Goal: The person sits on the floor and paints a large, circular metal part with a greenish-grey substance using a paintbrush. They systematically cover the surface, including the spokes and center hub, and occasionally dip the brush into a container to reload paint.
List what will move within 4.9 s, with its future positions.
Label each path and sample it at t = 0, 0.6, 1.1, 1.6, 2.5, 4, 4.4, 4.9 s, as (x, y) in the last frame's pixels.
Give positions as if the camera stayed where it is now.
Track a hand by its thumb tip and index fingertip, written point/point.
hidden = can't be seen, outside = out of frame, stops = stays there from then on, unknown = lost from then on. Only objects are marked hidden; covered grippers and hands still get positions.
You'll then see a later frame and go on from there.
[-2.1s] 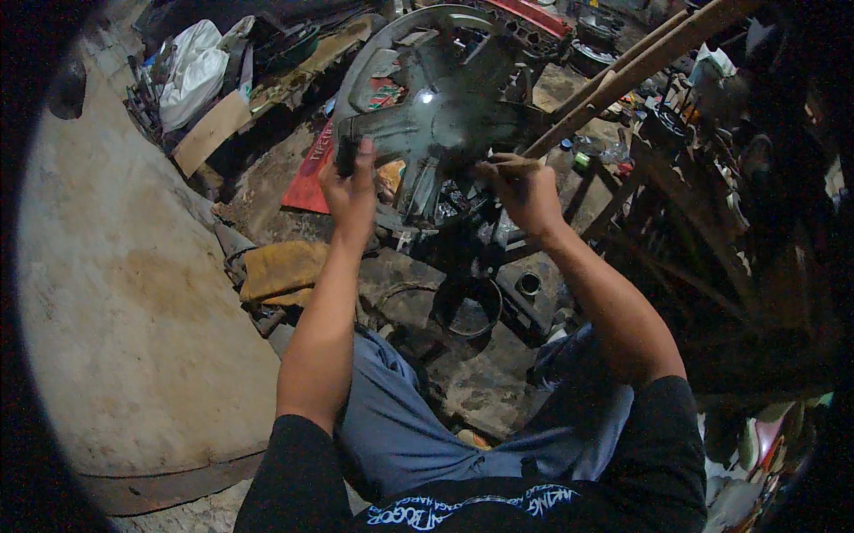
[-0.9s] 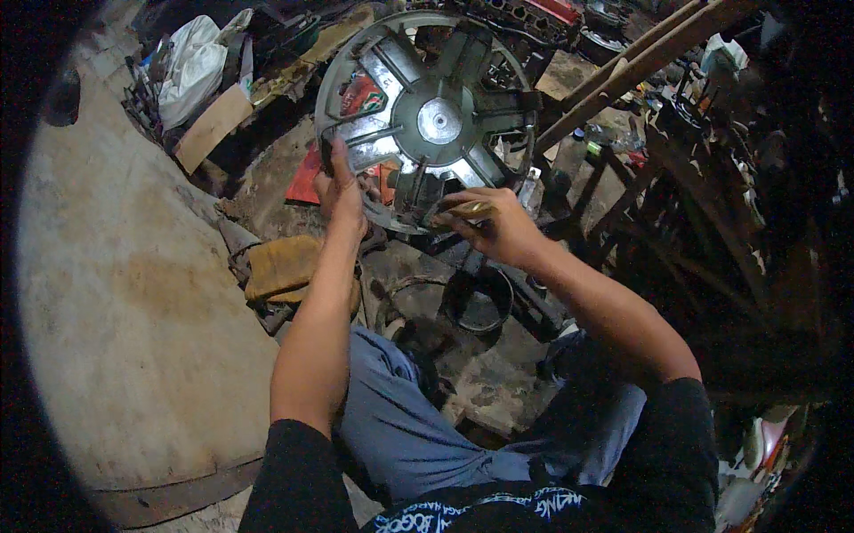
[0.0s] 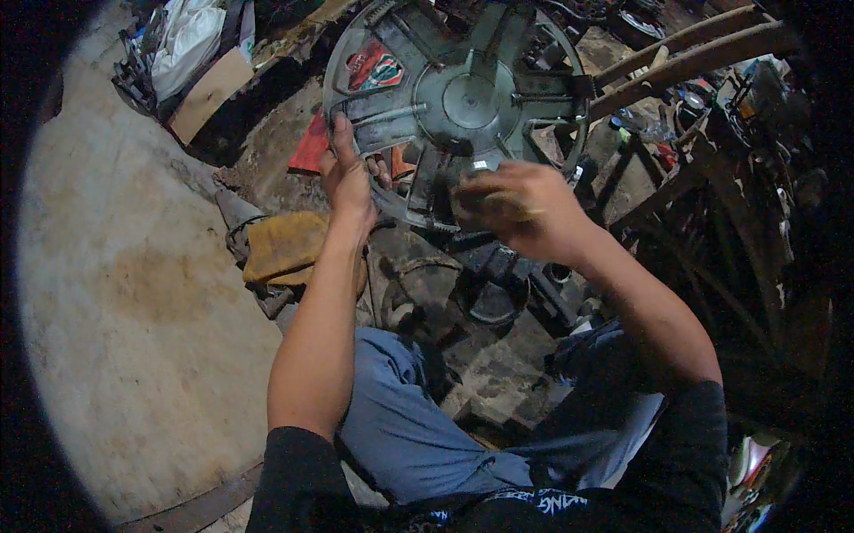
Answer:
wooden-handled paintbrush: (491, 204) (487, 194) (503, 179) (516, 187) (485, 250) (456, 247) (467, 207) (515, 185)
left hand: (337, 120)/(369, 142) (336, 118)/(365, 143) (339, 115)/(366, 146) (348, 114)/(358, 139) (351, 108)/(371, 125) (353, 112)/(375, 143) (344, 115)/(358, 124) (336, 120)/(359, 140)
right hand: (492, 218)/(468, 178) (486, 206)/(469, 180) (498, 197)/(476, 157) (518, 209)/(493, 166) (498, 262)/(464, 230) (475, 256)/(445, 223) (472, 224)/(456, 193) (487, 174)/(494, 155)

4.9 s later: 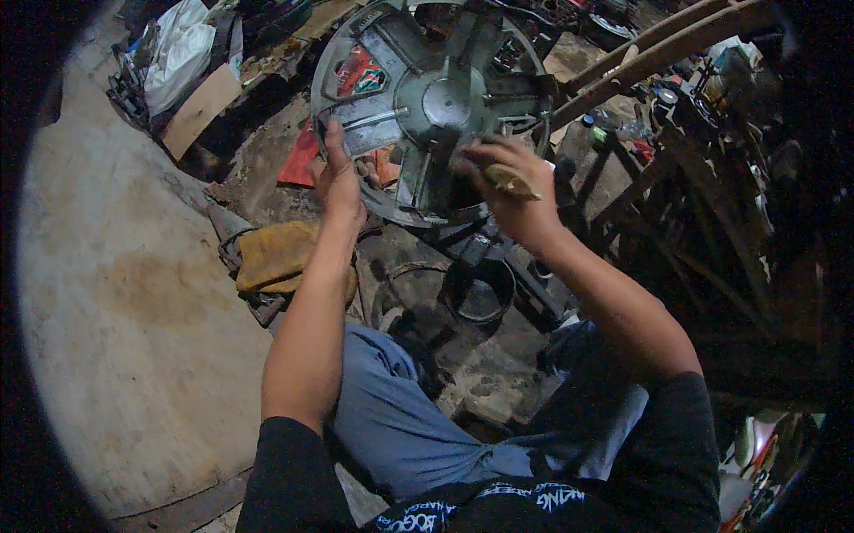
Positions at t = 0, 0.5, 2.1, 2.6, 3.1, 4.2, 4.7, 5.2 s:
grey-green spoked wheel cover: (442, 104) (441, 108) (377, 97) (362, 78) (399, 73) (415, 84) (409, 80) (518, 106)
wooden-handled paintbrush: (491, 173) (478, 172) (580, 163) (534, 179) (557, 186) stops
left hand: (329, 125)/(350, 146) (327, 123)/(348, 144) (271, 155)/(300, 154) (262, 158)/(289, 147) (279, 150)/(317, 143) (280, 149)/(286, 137) (280, 158)/(297, 139) (373, 140)/(397, 122)
right hand: (466, 169)/(472, 152) (449, 192)/(447, 186) (576, 147)/(578, 158) (543, 159)/(543, 168) (573, 124)/(580, 128) (566, 95)/(566, 91) (625, 225)/(631, 215) (620, 305)/(636, 288)

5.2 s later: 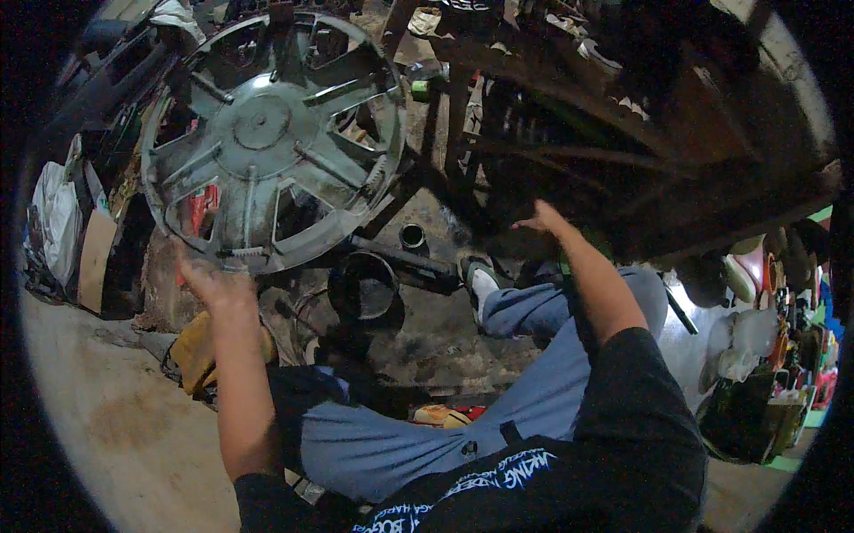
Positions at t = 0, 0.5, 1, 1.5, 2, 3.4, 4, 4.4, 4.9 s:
grey-green spoked wheel cover: (266, 128) (273, 129) (192, 138) (242, 167) (262, 174) (259, 179) (268, 171) (269, 173) (277, 175)
plastic bottle of green liquid: hidden hidden (438, 104) (344, 141) (341, 122) (295, 118) (350, 105) (331, 85) (309, 71)
left hand: (169, 235)/(186, 207) (177, 233)/(191, 210) (139, 252)/(147, 220) (169, 236)/(185, 213) (181, 226)/(197, 207) (181, 223)/(200, 205) (185, 224)/(202, 209) (184, 226)/(202, 209) (191, 223)/(206, 207)
right hand: (508, 228)/(519, 205) (481, 213)/(490, 210) (457, 67)/(452, 64) (321, 153)/(326, 115) (333, 174)/(309, 138) (279, 182)/(254, 147) (335, 155)/(309, 130) (307, 118)/(292, 101) (280, 116)/(255, 89)

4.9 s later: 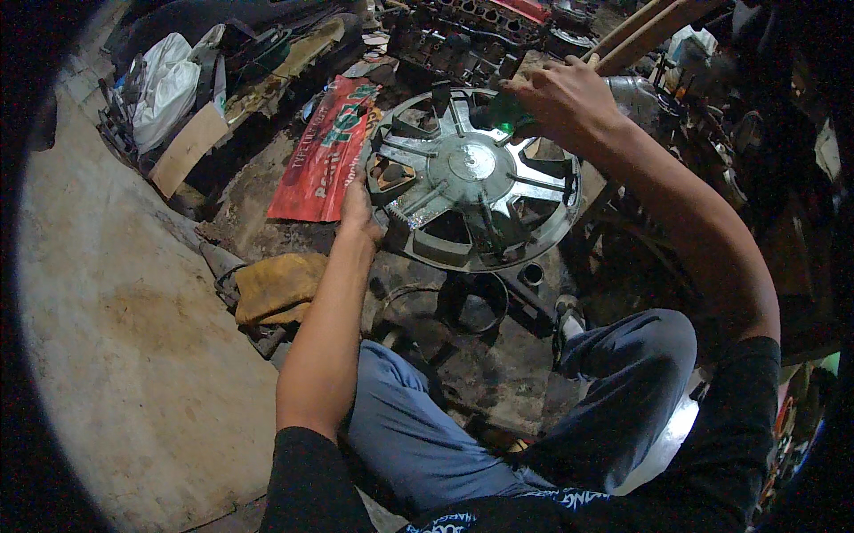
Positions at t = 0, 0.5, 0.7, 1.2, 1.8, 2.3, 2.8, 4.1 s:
grey-green spoked wheel cover: (471, 168) (473, 166) (470, 165) (469, 163) (452, 150) (431, 155) (431, 158) (425, 139)
wooden-handled paintbrush: (548, 180) (548, 180) (548, 180) (548, 180) (548, 180) (548, 180) (548, 180) (568, 165)
plastic bottle of green liquid: (574, 107) (600, 116) (603, 126) (632, 131) (605, 187) (594, 239) (574, 279) hidden
left hand: (361, 164)/(385, 159) (364, 162)/(392, 157) (358, 161)/(387, 157) (353, 160)/(383, 157) (341, 169)/(366, 159) (330, 176)/(351, 167) (332, 180)/(345, 169) (328, 173)/(349, 155)
right hand: (531, 126)/(518, 90) (565, 127)/(556, 101) (571, 126)/(563, 106) (600, 121)/(600, 113) (591, 166)/(610, 136) (591, 239)/(609, 217) (566, 271)/(584, 275) (585, 155)/(584, 159)

